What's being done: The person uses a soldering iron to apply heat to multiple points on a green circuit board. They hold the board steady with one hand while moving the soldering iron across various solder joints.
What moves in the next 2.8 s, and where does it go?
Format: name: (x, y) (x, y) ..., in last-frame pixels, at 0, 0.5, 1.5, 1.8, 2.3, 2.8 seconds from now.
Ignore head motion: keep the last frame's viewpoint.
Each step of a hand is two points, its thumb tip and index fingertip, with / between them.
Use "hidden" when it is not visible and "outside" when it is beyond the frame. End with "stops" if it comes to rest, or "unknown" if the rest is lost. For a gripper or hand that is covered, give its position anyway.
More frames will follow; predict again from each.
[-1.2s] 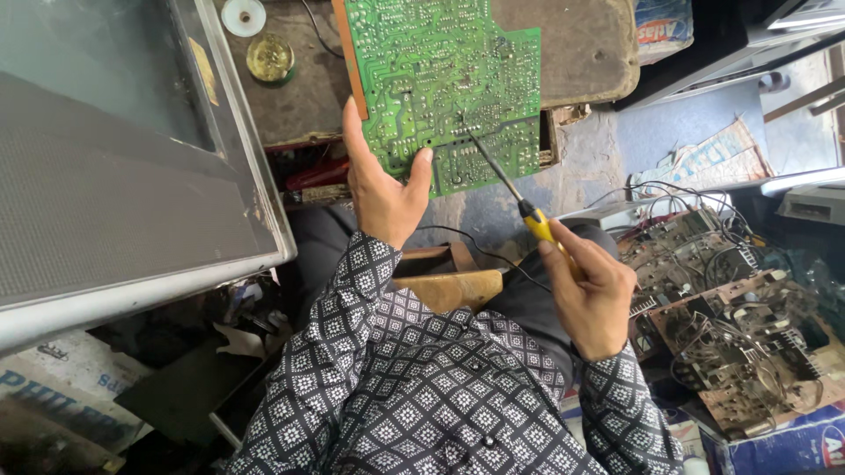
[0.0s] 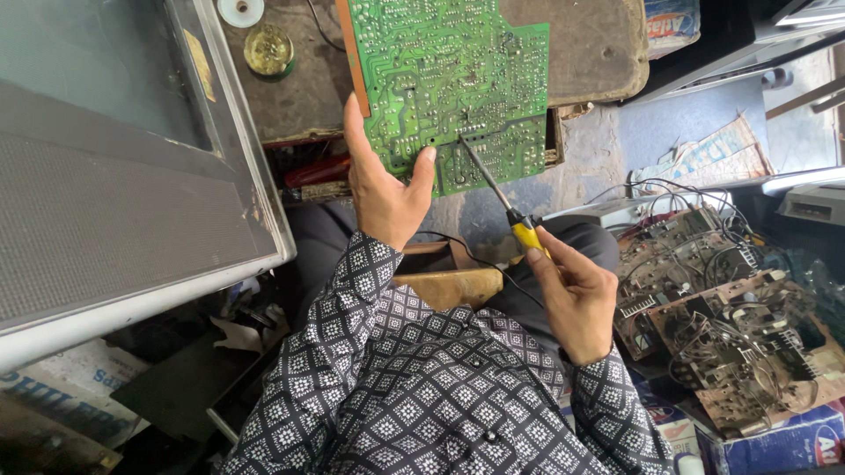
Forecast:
yellow-handled soldering iron: (515, 218) (511, 215) (500, 209) (501, 209) (536, 246) hidden
left hand: (429, 151)/(351, 94) (429, 151)/(351, 94) (428, 141)/(348, 84) (426, 139)/(346, 82) (416, 159)/(330, 101) (390, 258)/(336, 207)
right hand: (535, 255)/(543, 229) (529, 251)/(534, 226) (512, 246)/(520, 222) (513, 249)/(522, 224) (522, 252)/(526, 238) (407, 156)/(414, 126)

